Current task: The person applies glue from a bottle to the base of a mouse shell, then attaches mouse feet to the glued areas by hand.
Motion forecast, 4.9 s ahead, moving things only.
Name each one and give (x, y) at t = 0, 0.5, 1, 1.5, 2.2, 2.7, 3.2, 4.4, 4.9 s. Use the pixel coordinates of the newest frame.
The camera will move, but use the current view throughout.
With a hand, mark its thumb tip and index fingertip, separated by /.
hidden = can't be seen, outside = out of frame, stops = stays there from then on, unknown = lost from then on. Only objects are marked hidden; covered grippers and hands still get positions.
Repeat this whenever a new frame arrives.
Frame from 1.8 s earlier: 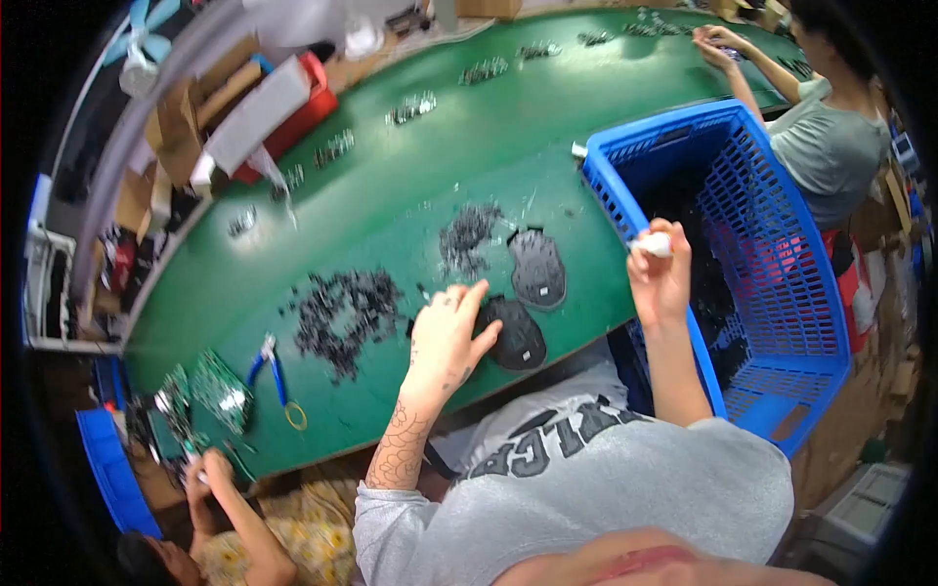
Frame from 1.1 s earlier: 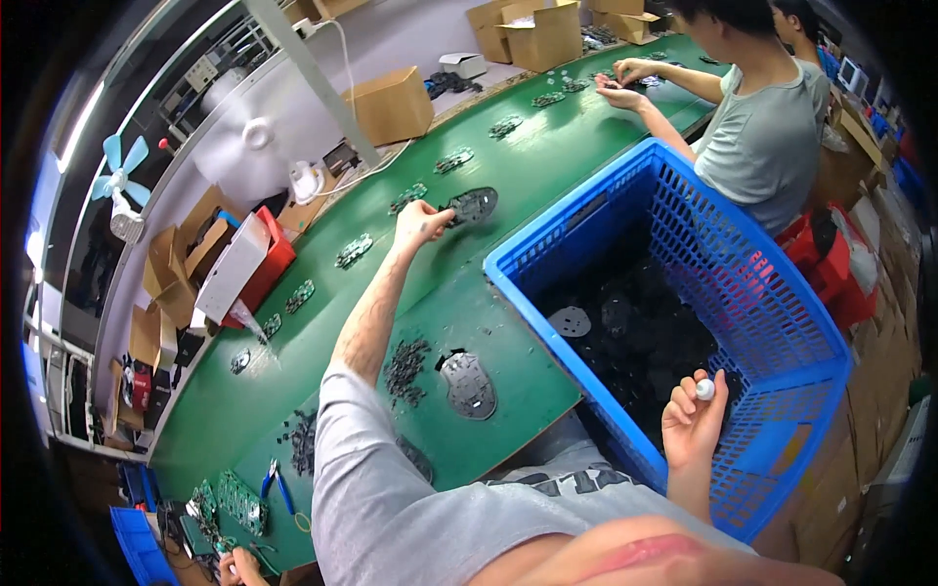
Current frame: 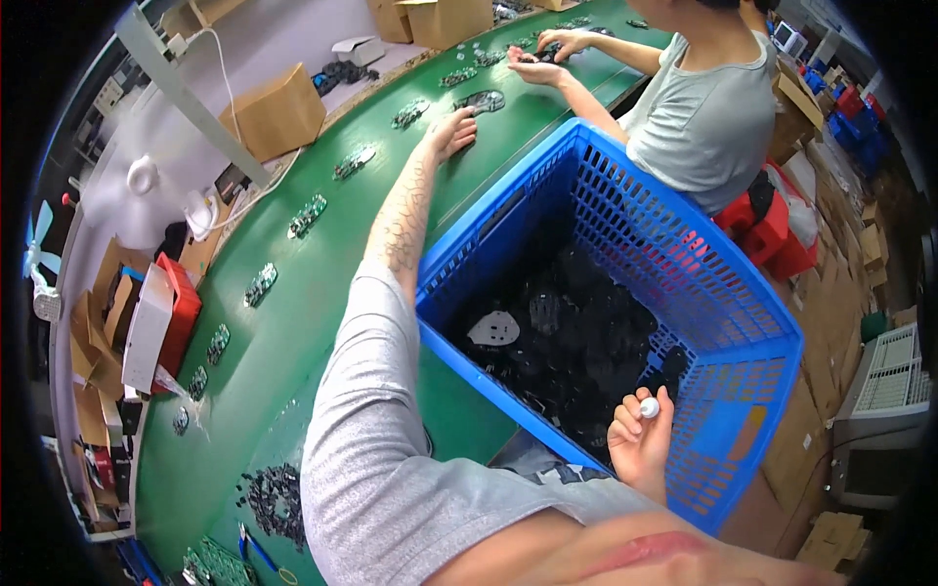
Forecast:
small white glue bottle: (649, 407) (664, 396) (684, 414) (651, 397) (645, 401) (652, 405) (662, 386) (651, 394) (644, 398)
black mouse base shell: (405, 426) (405, 426) (404, 321) (405, 170) (449, 114) (484, 87) hidden (483, 86) (483, 86)
black mouse base shell: (361, 495) (361, 495) (361, 495) hidden hidden hidden hidden (395, 192) (437, 129)
left hand: (470, 108)/(470, 113) (379, 387)/(378, 368) (375, 306)/(367, 282) (392, 170)/(370, 175) (439, 117)/(429, 129) (484, 107)/(466, 92) (342, 227)/(354, 221) (381, 190)/(364, 197) (430, 126)/(421, 142)
right hand: (663, 387)/(645, 396) (674, 376)/(657, 385) (700, 395)/(682, 402) (665, 375)/(648, 384) (657, 379)/(642, 391) (662, 382)/(645, 393) (670, 368)/(655, 377) (662, 374)/(646, 379) (653, 377)/(639, 386)

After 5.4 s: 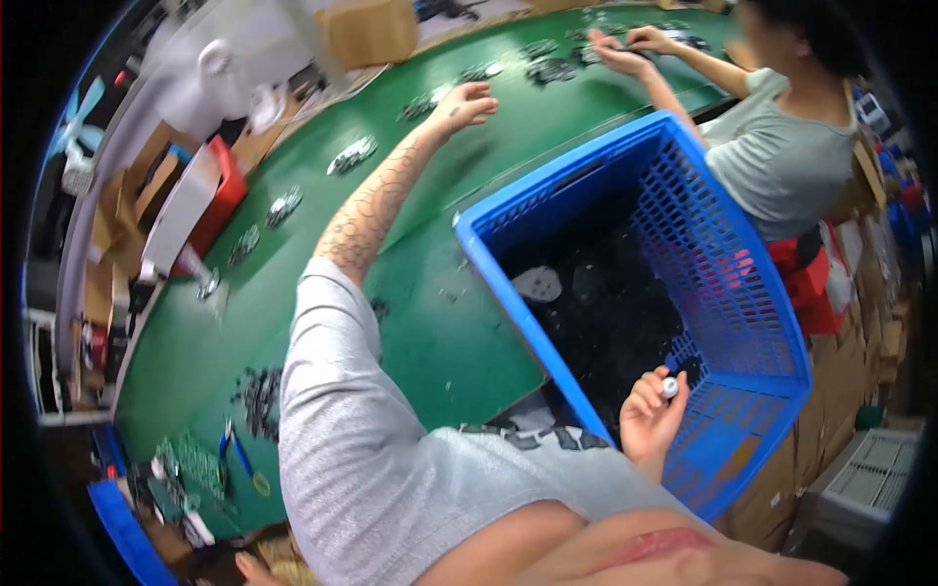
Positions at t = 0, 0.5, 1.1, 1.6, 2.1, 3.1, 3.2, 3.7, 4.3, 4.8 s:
small white glue bottle: (668, 387) (583, 397) (378, 444) (352, 419) (322, 435) (309, 442) stops
black mouse base shell: hidden hidden hidden hidden hidden (407, 439) (410, 429) (375, 428) stops
black mouse base shell: hidden hidden hidden hidden hidden (388, 462) (392, 451) (422, 410) (400, 409) (400, 409)
black mouse base shell: hidden hidden hidden hidden hidden (383, 449) (388, 438) (424, 398) (451, 395) (441, 382)
left hand: (495, 101)/(488, 87) (507, 445)/(501, 383) (386, 443)/(384, 430) (358, 414)/(347, 403) (332, 429)/(312, 422) (400, 446)/(359, 409) (397, 434)/(361, 398) (376, 422)/(335, 405) (455, 435)/(459, 417) (454, 430)/(450, 414)
right hand: (683, 373)/(667, 371) (612, 386)/(588, 375) (518, 418)/(515, 395) (583, 232)/(606, 230) (634, 231)/(647, 240) (421, 420)/(425, 404) (430, 414)/(431, 404) (455, 397)/(473, 393) (468, 314)/(469, 308) (468, 334)/(490, 336)

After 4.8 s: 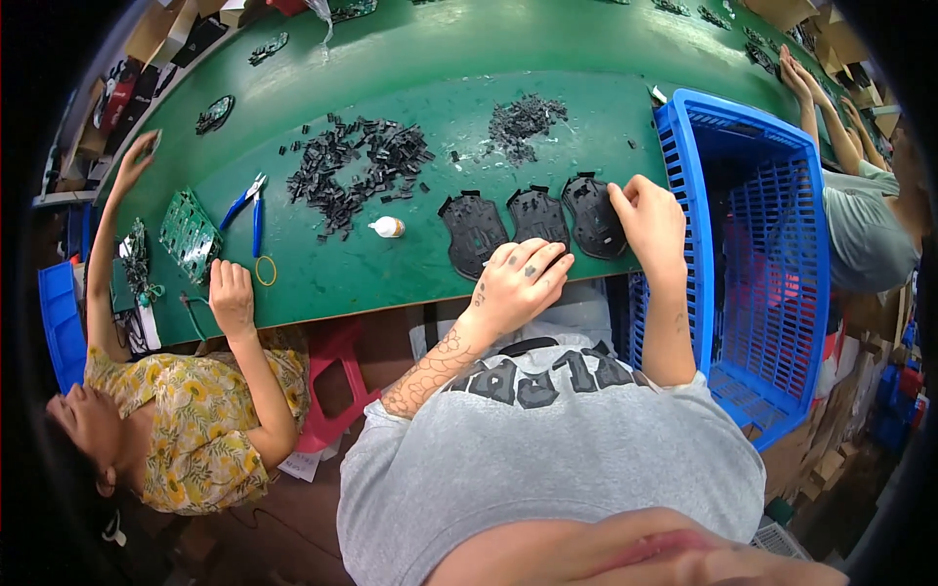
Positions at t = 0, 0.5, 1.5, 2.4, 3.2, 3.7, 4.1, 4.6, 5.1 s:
tiny black mouse part: hidden (565, 115) (613, 206) (619, 222) (616, 223) hidden hidden hidden hidden
tiny black mouse part: hidden hidden hidden hidden hidden (551, 119) (584, 139) (573, 240) (567, 239)
left hand: (555, 279)/(567, 258) (559, 276)/(569, 257) (583, 281)/(607, 257) (587, 280)/(608, 253) (590, 279)/(608, 253) (598, 278)/(615, 252) (593, 283)/(607, 261) (550, 282)/(563, 256) (549, 281)/(562, 257)
right hand: (613, 189)/(628, 202) (567, 120)/(577, 109) (630, 205)/(624, 194) (627, 230)/(625, 221) (623, 223)/(625, 213) (552, 123)/(561, 117) (590, 133)/(589, 132) (585, 242)/(580, 234) (578, 244)/(575, 235)

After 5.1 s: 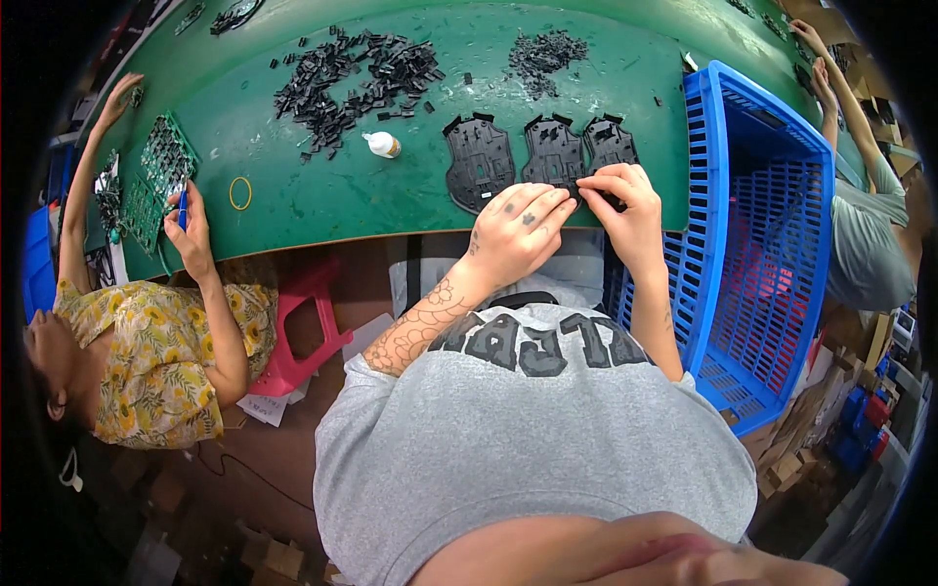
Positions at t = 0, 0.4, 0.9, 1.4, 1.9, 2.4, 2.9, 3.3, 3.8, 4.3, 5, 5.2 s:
small white glue bottle: (383, 144) (383, 144) (383, 144) (383, 144) (383, 144) (383, 144) (383, 144) (383, 144) (390, 141) (500, 254) (549, 205) (543, 203)
tiny black mouse part: hidden hidden (578, 67) (569, 75) (516, 175) (514, 183) (513, 184) (510, 182) hidden hidden hidden hidden
left hand: (551, 227)/(568, 202) (555, 228)/(571, 203) (547, 239)/(569, 224) (479, 236)/(496, 217) (489, 231)/(506, 213) (488, 230)/(508, 211) (490, 227)/(507, 210) (487, 225)/(504, 208) (415, 152)/(379, 125) (511, 266)/(506, 221) (483, 245)/(496, 220) (483, 245)/(495, 219)
right hand: (587, 192)/(585, 181) (585, 187)/(589, 182) (590, 73)/(585, 62) (582, 79)/(577, 68) (534, 183)/(520, 172) (529, 189)/(519, 175) (526, 187)/(523, 177) (520, 183)/(522, 174) (505, 173)/(507, 163) (525, 229)/(489, 250) (529, 203)/(539, 188) (522, 202)/(534, 187)

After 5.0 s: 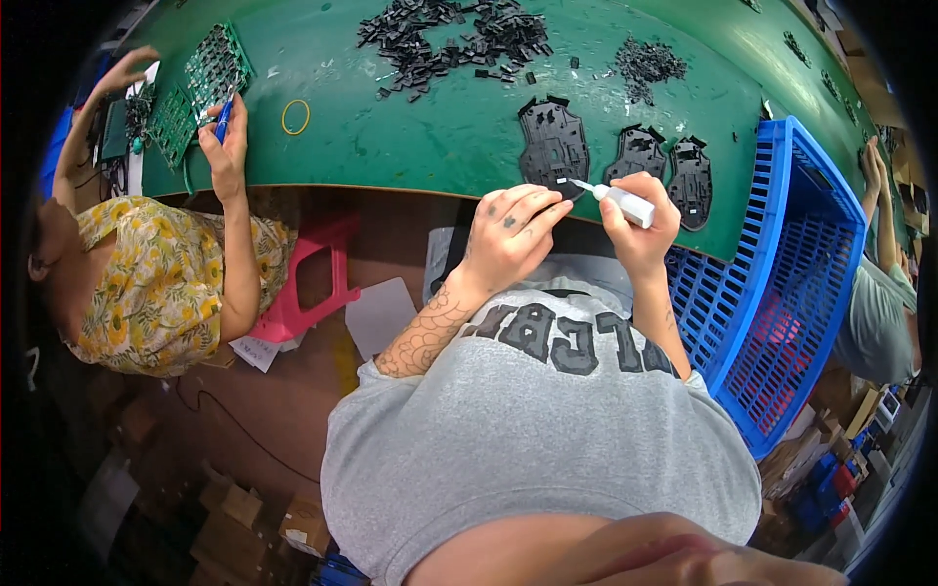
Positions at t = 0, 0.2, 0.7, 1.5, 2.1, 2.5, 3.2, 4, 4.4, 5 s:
small white glue bottle: (624, 204) (618, 200) (620, 202) (688, 226) (682, 222) (743, 237) (737, 226) (745, 224) (747, 223) (746, 213)
black mouse base shell: (554, 146) (553, 145) (557, 145) (560, 150) (560, 150) (560, 150) (560, 150) (564, 148) (712, 33) (794, 61)
left hand: (543, 226)/(565, 205) (542, 227)/(564, 203) (542, 223)/(565, 202) (598, 255)/(627, 236) (592, 250)/(623, 233) (586, 248)/(619, 231) (587, 246)/(618, 229) (535, 120)/(541, 89) (692, 10)/outside (742, 51)/(725, 26)
right hand: (602, 197)/(615, 185) (595, 194)/(610, 183) (598, 197)/(610, 185) (668, 201)/(681, 214) (665, 198)/(677, 210) (741, 216)/(736, 224) (732, 202)/(728, 220) (744, 209)/(735, 210) (729, 216)/(734, 204) (723, 212)/(735, 203)

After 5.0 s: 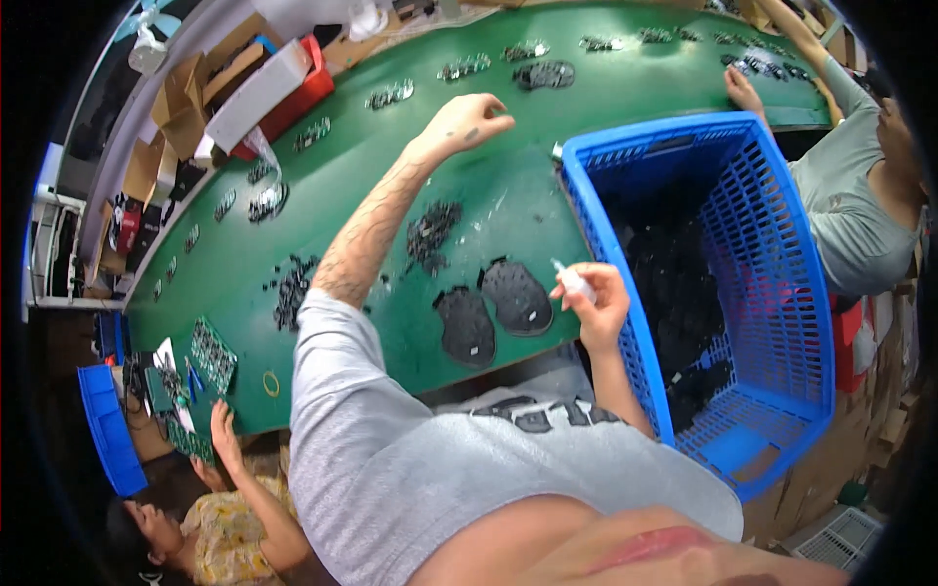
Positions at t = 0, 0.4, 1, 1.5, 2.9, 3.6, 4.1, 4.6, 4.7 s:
small white glue bottle: (575, 283) (573, 284) (570, 288) (576, 283) (468, 196) stops
black mouse base shell: (466, 325) (466, 325) (466, 325) (466, 330) (415, 114) stops
black mouse base shell: (516, 296) (518, 293) (473, 86) (492, 85) stops
bunch of black mouse base shells: hidden hidden hidden hidden hidden hidden (690, 310) (615, 352) (529, 369)
left hand: (510, 119)/(493, 106) (508, 276)/(505, 248) (458, 93)/(431, 87) (457, 316)/(456, 285) (425, 294)/(422, 249) (464, 379)/(482, 332) unknown
right hand: (567, 292)/(578, 271) (574, 289)/(581, 270) (571, 294)/(578, 272) (576, 290)/(584, 270) (484, 171)/(508, 124) (630, 284)/(660, 267) (692, 294)/(700, 279) (631, 369)/(658, 308) (546, 383)/(563, 328)

